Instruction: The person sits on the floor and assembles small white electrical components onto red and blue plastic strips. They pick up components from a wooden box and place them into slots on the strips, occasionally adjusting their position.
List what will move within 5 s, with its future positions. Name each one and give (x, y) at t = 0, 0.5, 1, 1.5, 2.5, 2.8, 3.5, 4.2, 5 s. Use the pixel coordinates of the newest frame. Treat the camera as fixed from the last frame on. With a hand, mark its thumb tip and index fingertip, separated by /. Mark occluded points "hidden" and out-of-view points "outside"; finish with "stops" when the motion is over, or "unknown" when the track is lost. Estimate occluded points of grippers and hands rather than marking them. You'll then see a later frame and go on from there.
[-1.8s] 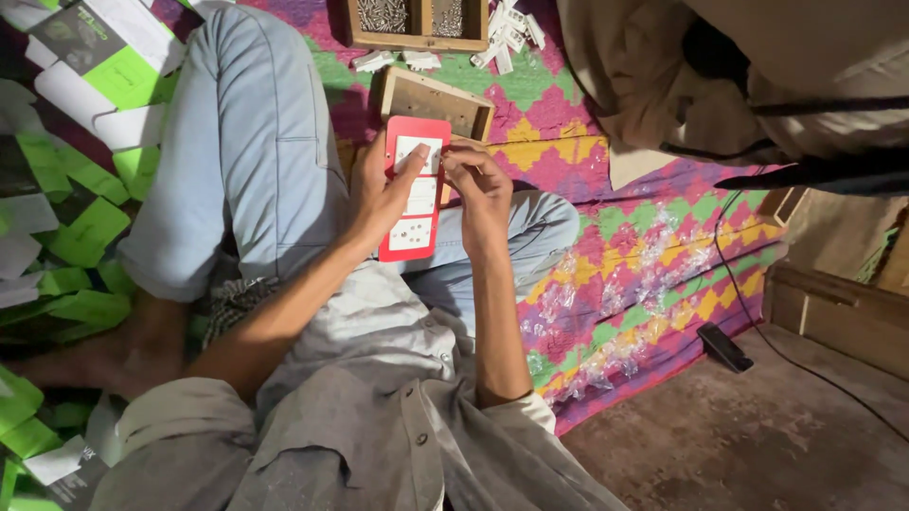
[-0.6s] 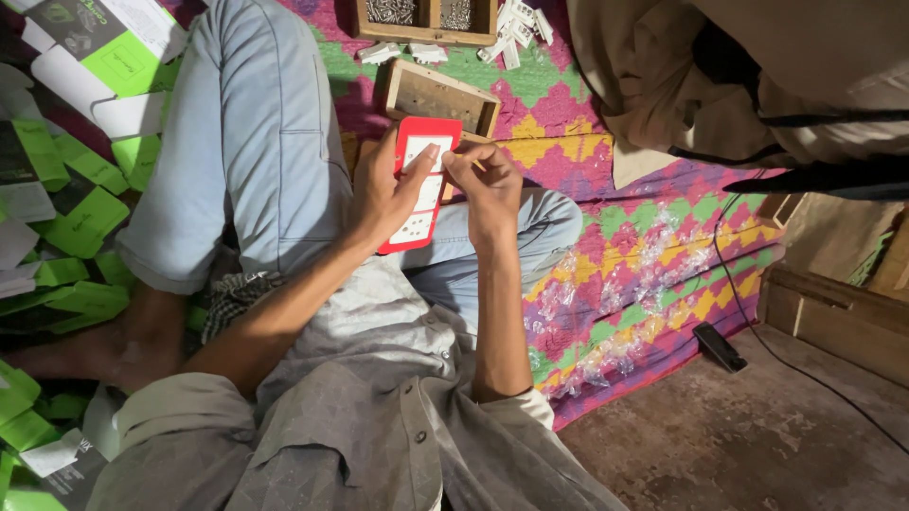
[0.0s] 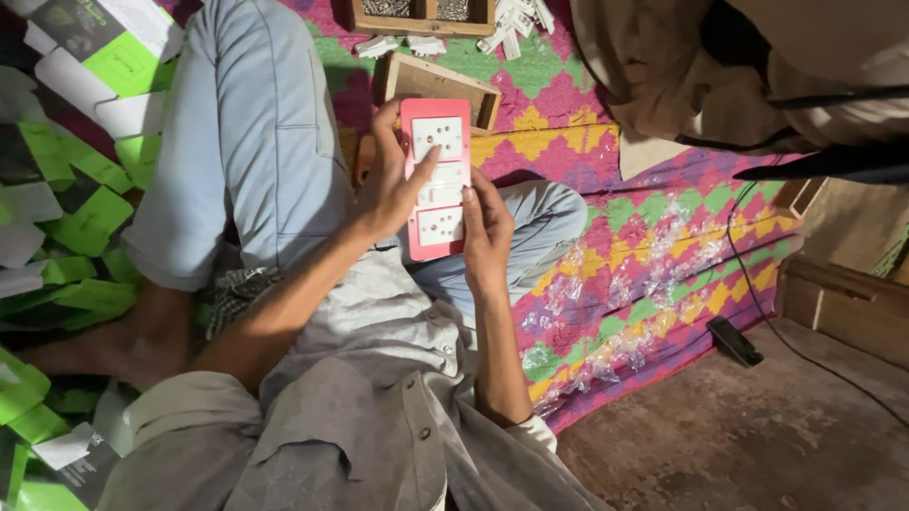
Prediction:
red switchboard plate with white sockets: (436, 180) (478, 195) (490, 228) (426, 86) (339, 48) (341, 47) (342, 46) (359, 51) (365, 51)
left hand: (434, 150)/(407, 102) (463, 251)/(479, 152) (471, 267)/(465, 183) (383, 146)/(414, 116) (294, 74)/(390, 74) (295, 73)/(389, 70) (297, 69)/(388, 61) (315, 73)/(366, 52) (321, 69)/(372, 51)
right hand: (466, 193)/(464, 168) (512, 196)/(505, 176) (523, 195)/(507, 196) (490, 30)/(487, 22) outside outside outside (430, 121)/(428, 105) (405, 115)/(403, 100)

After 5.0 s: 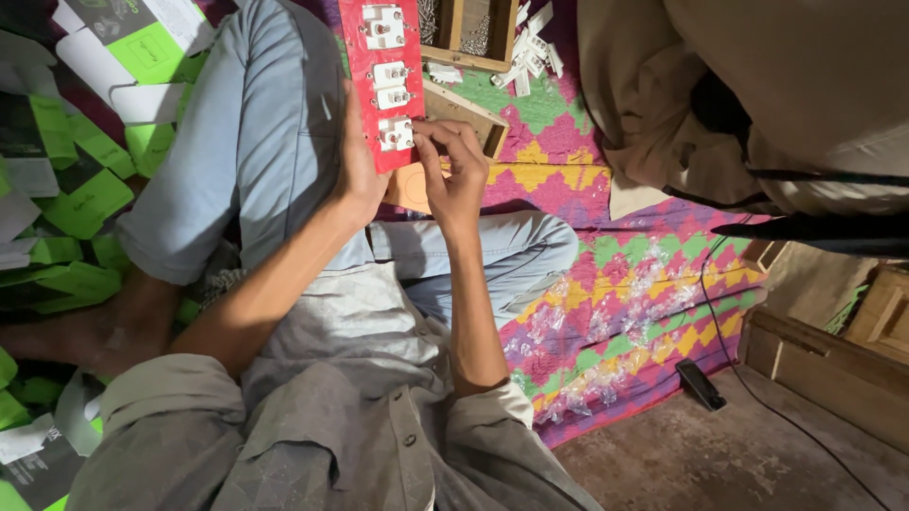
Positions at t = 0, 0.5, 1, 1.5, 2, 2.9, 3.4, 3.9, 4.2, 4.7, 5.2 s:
red switchboard plate with white sockets: (386, 74) (384, 73) (387, 74) (385, 73) (385, 75) (399, 79) (396, 84) (397, 84) (396, 86) (406, 91) (406, 91)
left hand: (343, 85)/(392, 74) (341, 86)/(399, 78) (342, 84)/(398, 77) (341, 84)/(400, 76) (344, 86)/(391, 72) (358, 87)/(412, 88) (357, 90)/(405, 85) (358, 85)/(403, 85) (357, 86)/(404, 87) (365, 87)/(420, 99) (366, 86)/(414, 90)
right hand: (419, 137)/(419, 124) (419, 137)/(421, 124) (420, 137)/(423, 124) (424, 136)/(429, 127) (418, 139)/(426, 129) (426, 147)/(427, 140) (424, 149)/(424, 132) (429, 148)/(426, 132) (425, 145)/(427, 131) (431, 150)/(434, 136) (428, 151)/(433, 139)

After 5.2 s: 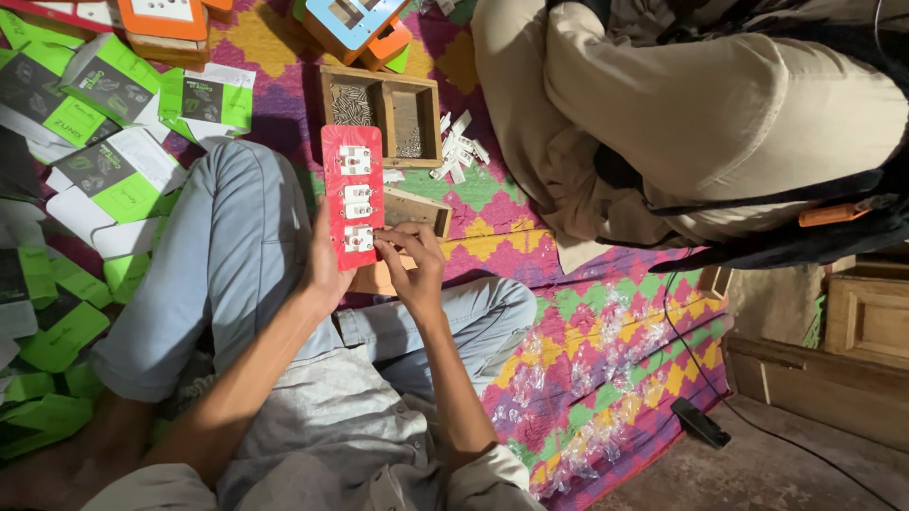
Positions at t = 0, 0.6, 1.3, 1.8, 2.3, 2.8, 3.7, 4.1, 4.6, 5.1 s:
red switchboard plate with white sockets: (354, 197) (356, 194) (358, 195) (351, 193) (346, 191) (346, 192) (343, 192) (341, 190) (417, 241) (426, 273)
left hand: (318, 199)/(361, 195) (319, 199)/(365, 193) (318, 199)/(368, 195) (312, 199)/(365, 199) (307, 196)/(367, 202) (306, 198)/(359, 194) (303, 197)/(354, 192) (302, 196)/(353, 190) (409, 266)/(376, 234) (407, 283)/(383, 221)
right hand: (378, 243)/(381, 232) (379, 246)/(381, 235) (379, 246)/(387, 240) (377, 257)/(383, 242) (371, 257)/(377, 248) (369, 259)/(381, 237) (366, 257)/(377, 239) (366, 257)/(379, 237) (483, 265)/(446, 229) (475, 280)/(463, 267)

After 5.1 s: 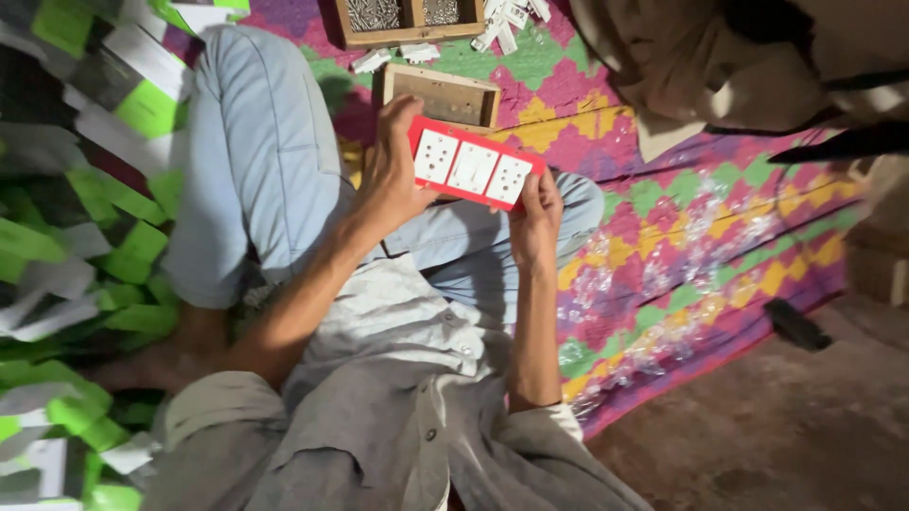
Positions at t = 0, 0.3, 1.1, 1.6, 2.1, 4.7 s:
red switchboard plate with white sockets: (473, 166) (459, 149) (453, 124) (407, 189) (435, 109) outside
shallow wooden switchboard box: (442, 98) (442, 98) (442, 98) (442, 98) (442, 120) outside
left hand: (451, 179)/(414, 106) (429, 164)/(411, 97) (413, 108)/(415, 71) (429, 115)/(414, 87) (394, 71)/(372, 56) outside
right hand: (533, 171)/(519, 155) (513, 152)/(505, 135) (525, 110)/(506, 113) (424, 184)/(416, 172) (447, 140)/(443, 129) (507, 208)/(512, 201)

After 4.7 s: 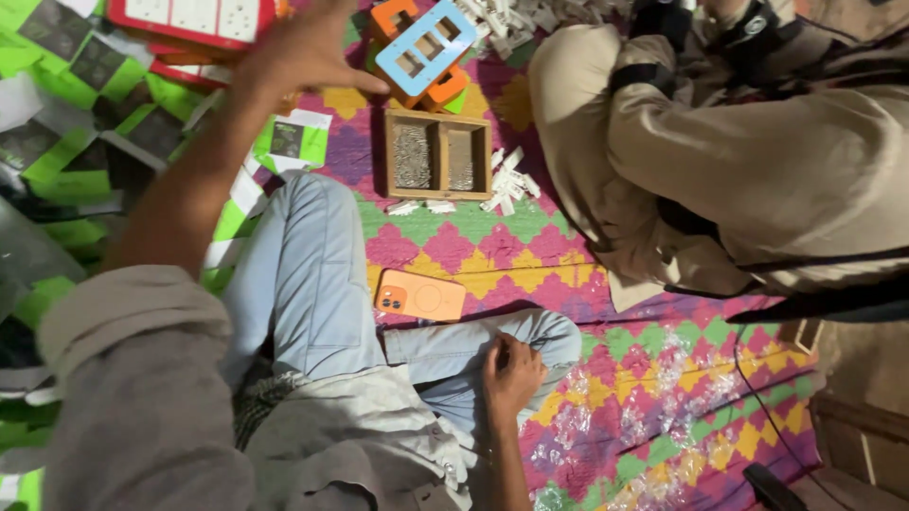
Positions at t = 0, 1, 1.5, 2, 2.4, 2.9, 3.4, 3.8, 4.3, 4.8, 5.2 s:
light blue slotted plate: (426, 48) (475, 248) (516, 285) (456, 253) (469, 258) (473, 263) (466, 239) (470, 242) (457, 220) (481, 226) (472, 265)
orange-sided wooden switchboard box: (409, 85) (481, 220) (512, 262) (436, 260) (459, 271) (466, 274) (453, 233) stops
white socket module: hidden hidden hidden hidden hidden hidden hidden hidden hidden (466, 238) (446, 269)
left hand: (385, 92)/outside (428, 286)/(435, 226) (464, 344)/(468, 299) (441, 290)/(427, 257) (421, 265)/(443, 222) (430, 253)/(455, 218) (454, 234)/(457, 238) (453, 231)/(456, 245) (441, 203)/(448, 212) (442, 228)/(451, 213) (448, 274)/(448, 252)
right hand: (497, 341)/(502, 336) (492, 331)/(502, 319) (484, 286)/(522, 271) (454, 280)/(471, 231) (447, 270)/(459, 260) (452, 279)/(466, 270) (465, 253)/(471, 244) outside outside (455, 249)/(484, 232) (455, 278)/(463, 273)

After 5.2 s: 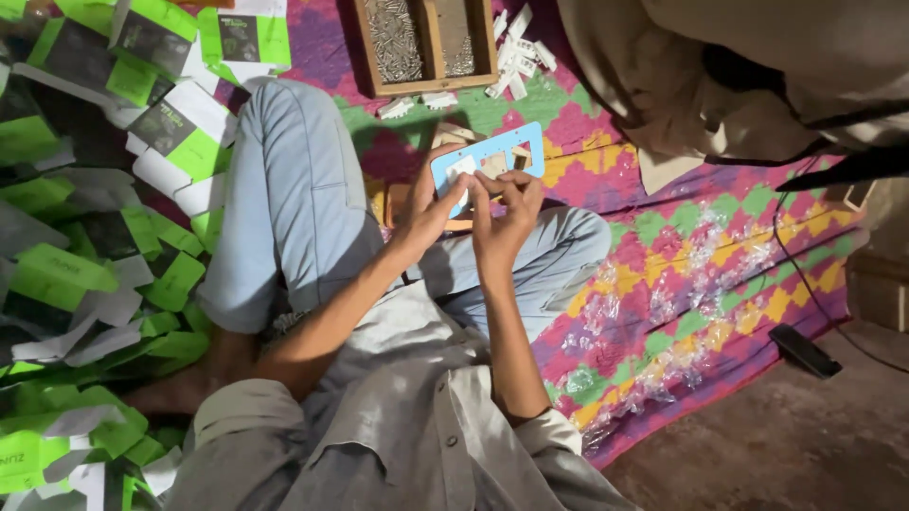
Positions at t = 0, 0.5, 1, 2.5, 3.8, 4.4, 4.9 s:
light blue slotted plate: (489, 165) (474, 187) (466, 185) (469, 169) (498, 175) (497, 176) (486, 177)
left hand: (463, 178)/(459, 152) (473, 186)/(463, 166) (476, 177)/(460, 155) (468, 159)/(440, 118) (476, 180)/(476, 156) (477, 180)/(477, 154) (482, 189)/(478, 156)
right hand: (472, 183)/(480, 176) (380, 46)/(374, 16) (372, 33)/(361, 24) (374, 25)/(375, 17) (484, 170)/(483, 162) stops

